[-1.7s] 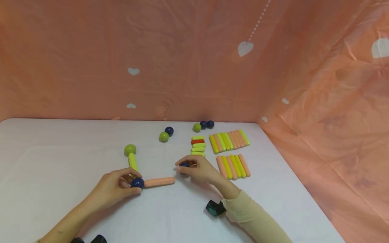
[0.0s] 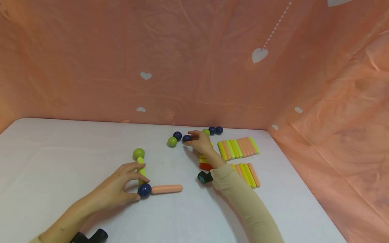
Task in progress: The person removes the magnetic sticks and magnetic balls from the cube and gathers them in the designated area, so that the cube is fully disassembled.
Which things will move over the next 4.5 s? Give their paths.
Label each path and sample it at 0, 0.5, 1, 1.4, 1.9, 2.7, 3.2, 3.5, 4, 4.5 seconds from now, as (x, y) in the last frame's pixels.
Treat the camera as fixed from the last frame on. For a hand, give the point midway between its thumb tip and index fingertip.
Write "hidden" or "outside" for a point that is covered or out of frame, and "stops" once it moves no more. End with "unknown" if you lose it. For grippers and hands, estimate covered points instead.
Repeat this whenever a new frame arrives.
long peach magnetic stick: (167, 189) (167, 189) (169, 188) (171, 193) (178, 194) (192, 195) (206, 183) (226, 172) (251, 167) (258, 169)
dark blue magnetic ball: (144, 190) (145, 191) (147, 191) (149, 191) (156, 193) (170, 194) (169, 193) (170, 187) stops
long lime magnetic stick: (141, 171) (141, 171) (143, 173) (144, 174) (147, 179) (156, 188) (158, 188) (158, 186) (151, 186) (148, 188)
green magnetic ball: (139, 154) (139, 154) (138, 156) (137, 156) (136, 162) (134, 174) (132, 175) (124, 184) (124, 186) (125, 188)
left hand: (142, 192) (143, 195) (146, 194) (147, 194) (154, 195) (167, 197) (168, 195) (168, 189) (153, 189) (137, 192)
right hand: (184, 138) (186, 151) (171, 185) (170, 194) (176, 193) (188, 195) (203, 182) (222, 170) (247, 165) (255, 169)

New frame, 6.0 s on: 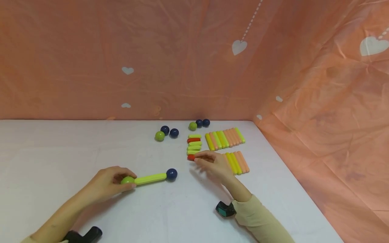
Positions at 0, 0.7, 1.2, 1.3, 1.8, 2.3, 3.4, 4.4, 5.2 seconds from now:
dark blue magnetic ball: (171, 174) (172, 174) (172, 174) (172, 174) (173, 172) (175, 153) (166, 143) (170, 151) (170, 151)
right hand: (192, 159) (161, 176) (161, 176) (161, 176) (162, 174) (169, 153) (165, 142) (158, 171) (153, 181)

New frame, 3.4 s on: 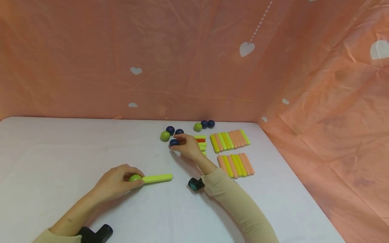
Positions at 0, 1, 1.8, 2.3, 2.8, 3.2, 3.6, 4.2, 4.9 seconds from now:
dark blue magnetic ball: (174, 144) (182, 153) stops
long lime magnetic stick: (157, 178) (157, 178) (159, 180) (172, 183) (208, 168) (235, 155) (248, 155) (252, 161) (252, 161)
right hand: (170, 142) (163, 171) (159, 181) (171, 184) (207, 170) (233, 158) (246, 157) (250, 162) (227, 154)

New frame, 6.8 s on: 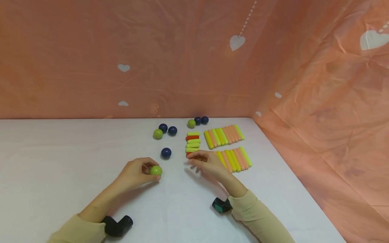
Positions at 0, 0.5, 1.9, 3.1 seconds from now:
green magnetic ball: (156, 171) (158, 175) (165, 151) (171, 142)
left hand: (156, 174) (155, 175) (108, 176) (108, 175)
right hand: (186, 160) (181, 162) (159, 152) (166, 142)

